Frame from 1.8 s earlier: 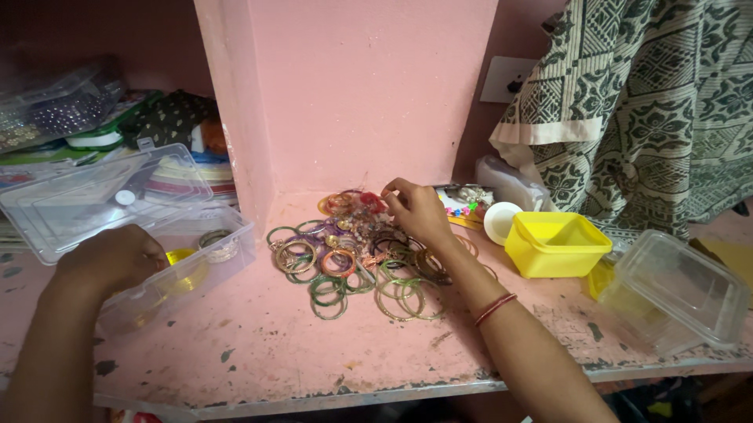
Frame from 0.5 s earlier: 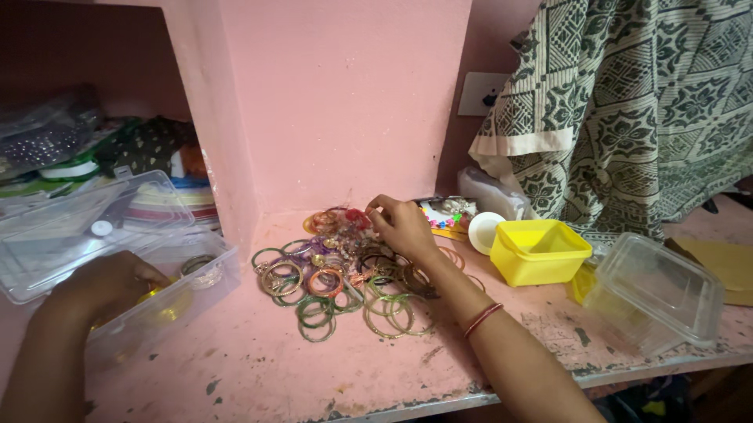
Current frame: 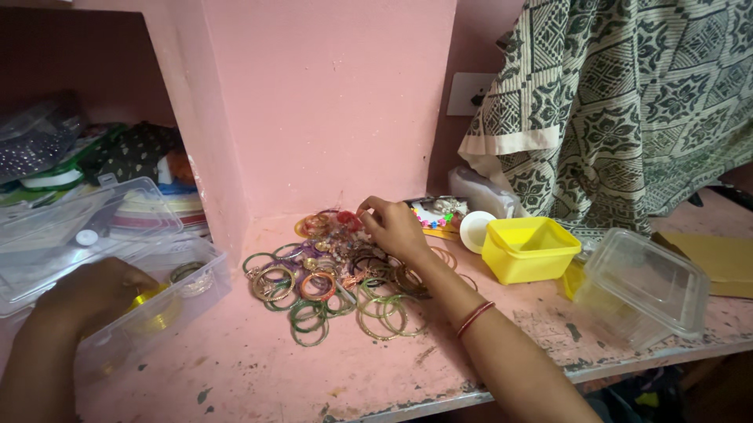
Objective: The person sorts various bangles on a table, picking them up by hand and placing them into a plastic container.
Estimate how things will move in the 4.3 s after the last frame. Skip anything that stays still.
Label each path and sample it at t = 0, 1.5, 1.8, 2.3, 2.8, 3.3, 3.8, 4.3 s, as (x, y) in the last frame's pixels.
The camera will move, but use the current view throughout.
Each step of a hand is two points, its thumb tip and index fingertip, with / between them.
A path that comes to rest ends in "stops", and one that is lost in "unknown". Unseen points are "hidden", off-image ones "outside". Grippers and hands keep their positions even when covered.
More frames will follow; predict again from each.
left hand: (138, 295)/(158, 292) (341, 248)/(338, 252) (358, 258)/(351, 259) (302, 234)/(308, 234) (298, 255)/(289, 249) (286, 226)/(283, 221) (271, 212)/(270, 211) (269, 238)/(265, 234)
right hand: (363, 214)/(361, 212) (398, 207)/(408, 215) (388, 231)/(401, 234) (385, 238)/(391, 227) (364, 237)/(366, 231) (325, 277)/(317, 266) (335, 252)/(316, 234) (323, 274)/(307, 268)

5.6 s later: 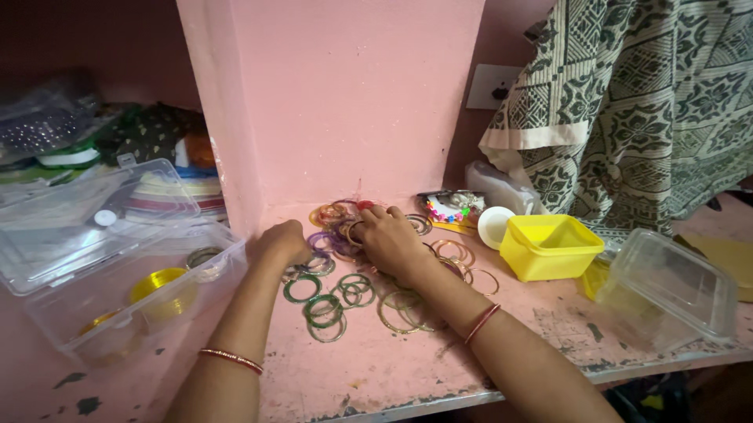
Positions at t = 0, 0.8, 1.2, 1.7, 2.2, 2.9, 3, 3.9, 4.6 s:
small green and white bangle set: hidden hidden hidden (344, 227) (341, 209) (338, 206) (342, 207) (354, 213) (344, 210)
left hand: (302, 255)/(295, 242) (305, 259)/(302, 244) (326, 240)/(306, 241) (338, 227)/(337, 226) (327, 210)/(326, 209) (346, 217)/(345, 216) (345, 221)/(345, 218) (350, 217)/(341, 209) (351, 228)/(342, 201)
right hand: (369, 245)/(363, 236) (368, 242)/(366, 236) (360, 236)/(363, 227) (359, 228)/(362, 224) (362, 213)/(367, 210) (352, 229)/(356, 209) (348, 231)/(351, 195) (350, 235)/(347, 184) (363, 223)/(356, 178)

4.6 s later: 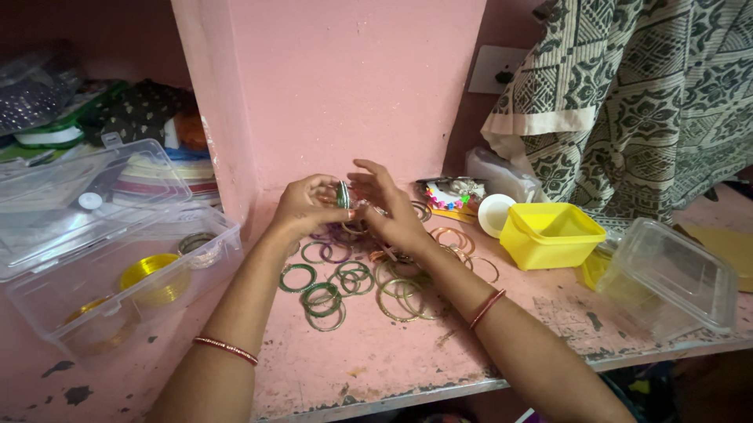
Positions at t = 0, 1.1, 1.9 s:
left hand: (350, 214)/(341, 186) (294, 242)/(288, 228) (311, 226)/(285, 199)

